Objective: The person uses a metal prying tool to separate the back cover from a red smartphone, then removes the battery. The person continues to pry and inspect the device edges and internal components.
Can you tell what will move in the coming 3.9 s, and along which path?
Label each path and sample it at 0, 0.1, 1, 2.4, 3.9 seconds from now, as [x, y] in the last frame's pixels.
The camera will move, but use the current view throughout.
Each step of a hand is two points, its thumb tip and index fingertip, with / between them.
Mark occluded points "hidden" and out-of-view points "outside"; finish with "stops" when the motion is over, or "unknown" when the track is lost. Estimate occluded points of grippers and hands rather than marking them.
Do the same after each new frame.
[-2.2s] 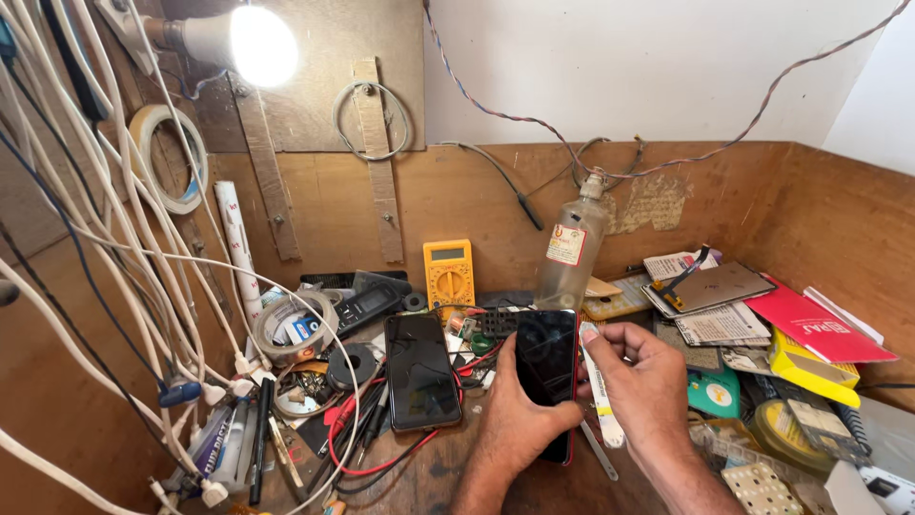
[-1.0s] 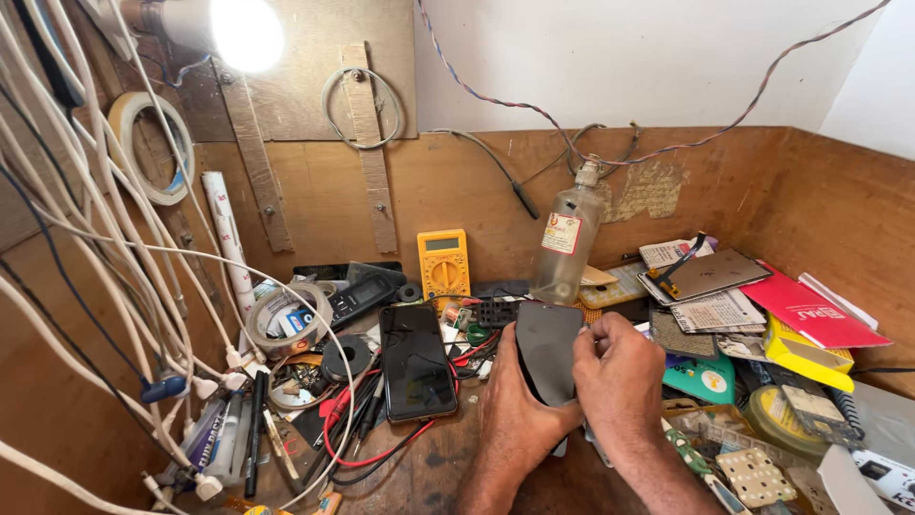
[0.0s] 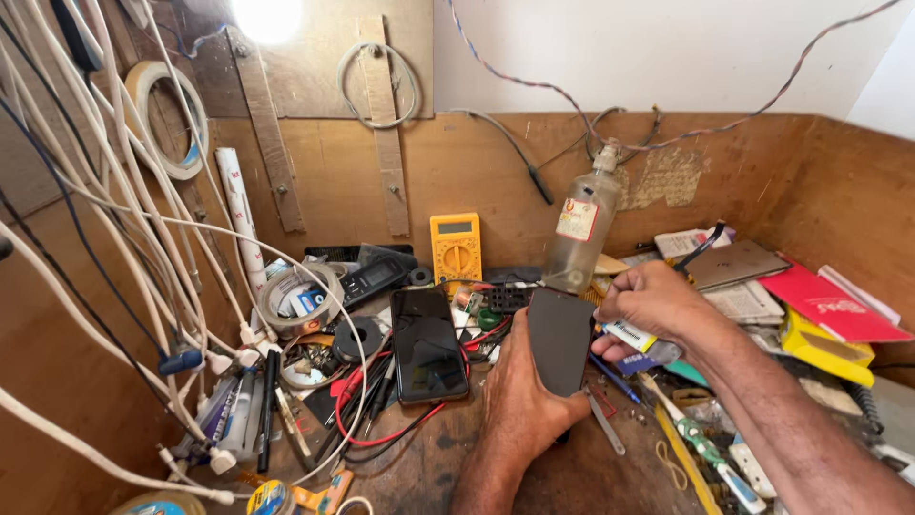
red smartphone: [559, 343] [558, 346] [560, 341] [524, 323] [535, 339]
flat metal prying tool: [626, 335] [624, 332] [611, 357] [605, 388] [598, 395]
left hand: [582, 394]/[534, 308] [580, 396]/[532, 307] [581, 392]/[525, 291] [536, 321]/[528, 300] [515, 324]/[520, 313]
right hand: [597, 312]/[597, 314] [596, 313]/[599, 313] [601, 318]/[604, 327] [607, 339]/[602, 348] [588, 353]/[588, 360]

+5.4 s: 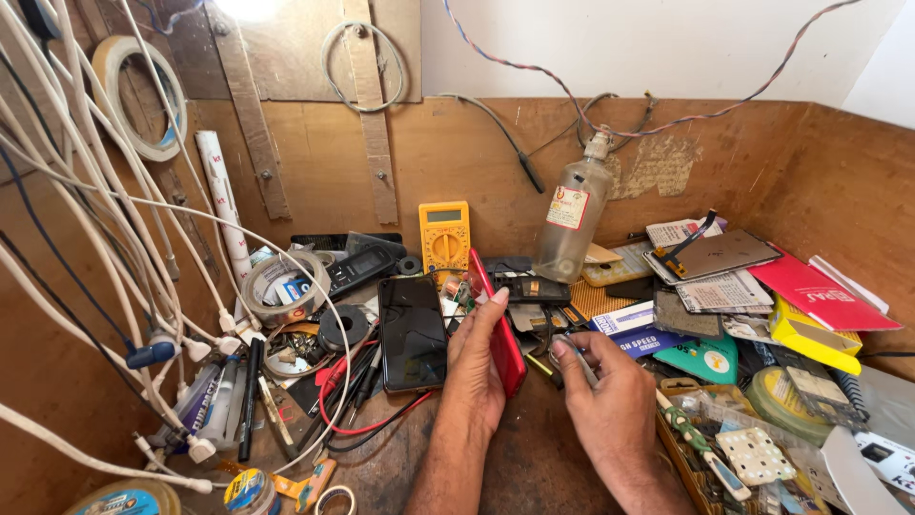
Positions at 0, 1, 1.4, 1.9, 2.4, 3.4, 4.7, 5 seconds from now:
flat metal prying tool: [583, 366] [559, 348] [570, 372] [568, 374] [571, 375] [539, 364] [543, 357] [559, 366]
left hand: [498, 296]/[500, 296] [492, 294]/[491, 280] [496, 296]/[489, 278] [497, 301]/[476, 276] [501, 302]/[481, 275] [505, 306]/[484, 278] [525, 312]/[500, 278] [527, 312]/[494, 276]
right hand: [557, 344]/[566, 347] [557, 350]/[551, 335] [545, 360]/[545, 345] [543, 360]/[544, 344] [548, 363]/[549, 351] [544, 371]/[538, 366] [545, 363]/[539, 362] [544, 367]/[542, 354]

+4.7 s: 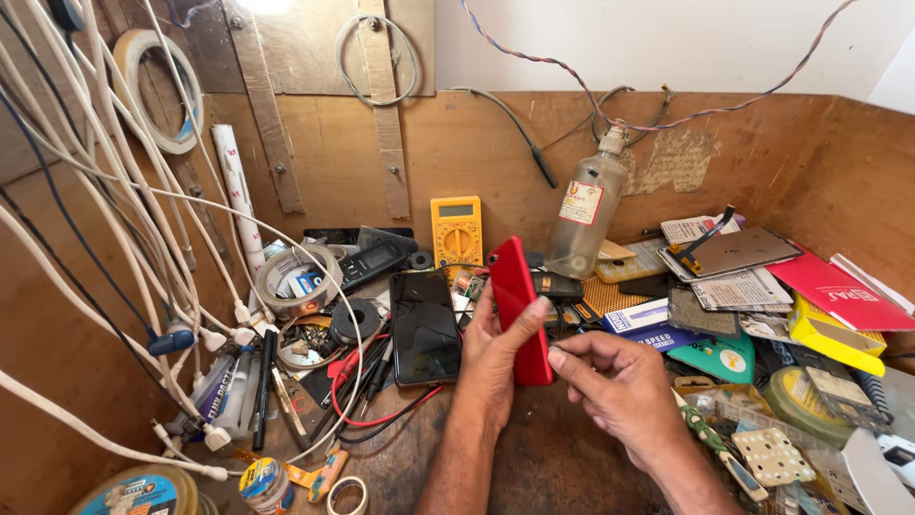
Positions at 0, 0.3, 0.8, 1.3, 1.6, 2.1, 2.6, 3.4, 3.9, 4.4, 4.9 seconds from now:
flat metal prying tool: [558, 352] [574, 362] hidden hidden hidden [581, 357] stops
left hand: [540, 306]/[515, 272] [543, 306]/[509, 270] [552, 314]/[514, 273] [552, 316]/[515, 281] [555, 322]/[514, 281] stops

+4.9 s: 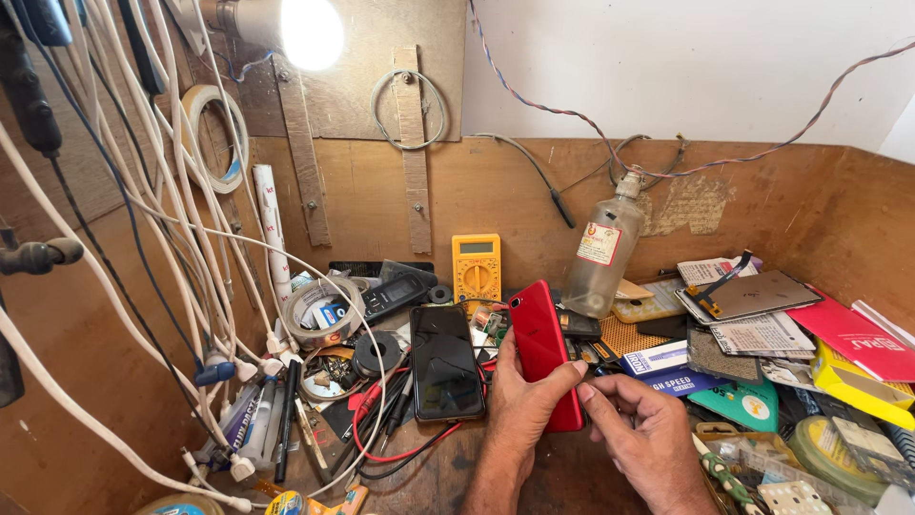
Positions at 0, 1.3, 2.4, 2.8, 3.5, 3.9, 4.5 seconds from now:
red smartphone: [545, 355] [543, 354] [528, 353] [527, 351] [529, 354] stops
flat metal prying tool: [603, 395] [617, 411] [589, 392] [611, 416] [612, 419] [605, 387] [626, 393]
left hand: [579, 364]/[532, 320] [581, 367]/[522, 322] [550, 352]/[526, 320] stops
right hand: [588, 394]/[580, 395] [590, 397]/[590, 382] [593, 394]/[586, 387] [585, 399]/[582, 388] [587, 403]/[583, 394] [594, 388]/[590, 390] [612, 380]/[613, 366]

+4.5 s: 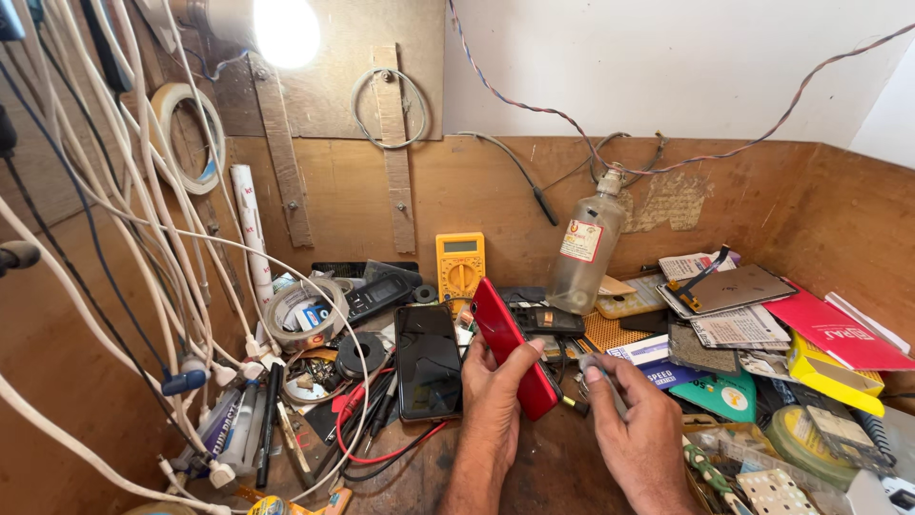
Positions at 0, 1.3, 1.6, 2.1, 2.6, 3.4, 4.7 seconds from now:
flat metal prying tool: [606, 385] hidden hidden [542, 415] [545, 417] [563, 437] hidden
left hand: [535, 343]/[509, 317] [504, 323]/[513, 308] [472, 315]/[507, 296] [459, 319]/[505, 297] [461, 320]/[506, 298] [474, 332]/[521, 311] [484, 343]/[530, 339]
right hand: [593, 372]/[594, 358] [546, 434]/[527, 391] [537, 436]/[526, 400] [543, 430]/[531, 397] [541, 429]/[533, 393] [547, 448]/[551, 411] [533, 435]/[531, 395]

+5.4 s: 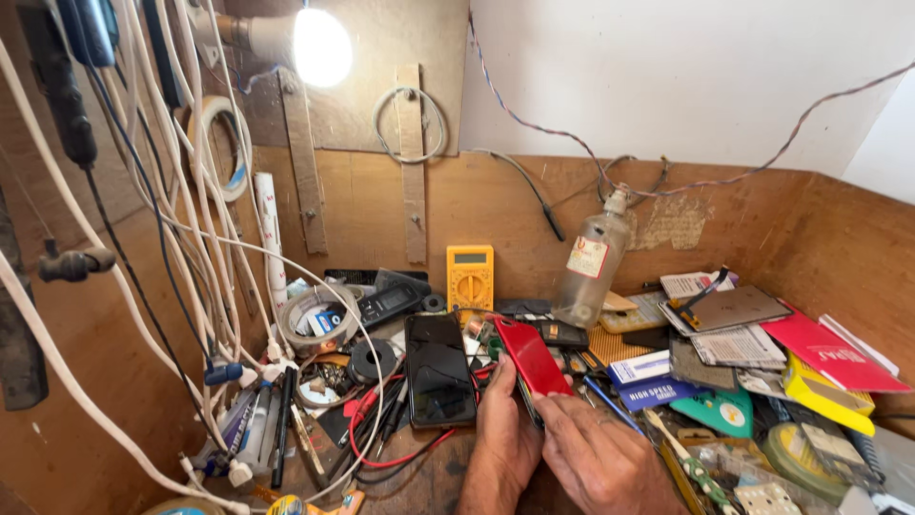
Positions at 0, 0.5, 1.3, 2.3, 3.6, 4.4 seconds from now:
red smartphone: [533, 366] [531, 373] [533, 373] [546, 377] stops
left hand: [499, 354]/[538, 350] [493, 357]/[543, 347] [492, 358]/[545, 350] [510, 352]/[539, 337] [515, 355]/[534, 338] [519, 359]/[533, 335]
right hand: [553, 437]/[544, 395] [575, 429]/[573, 400] [595, 438]/[575, 405] [564, 415]/[578, 389] [538, 423]/[572, 378] [546, 422]/[564, 384]

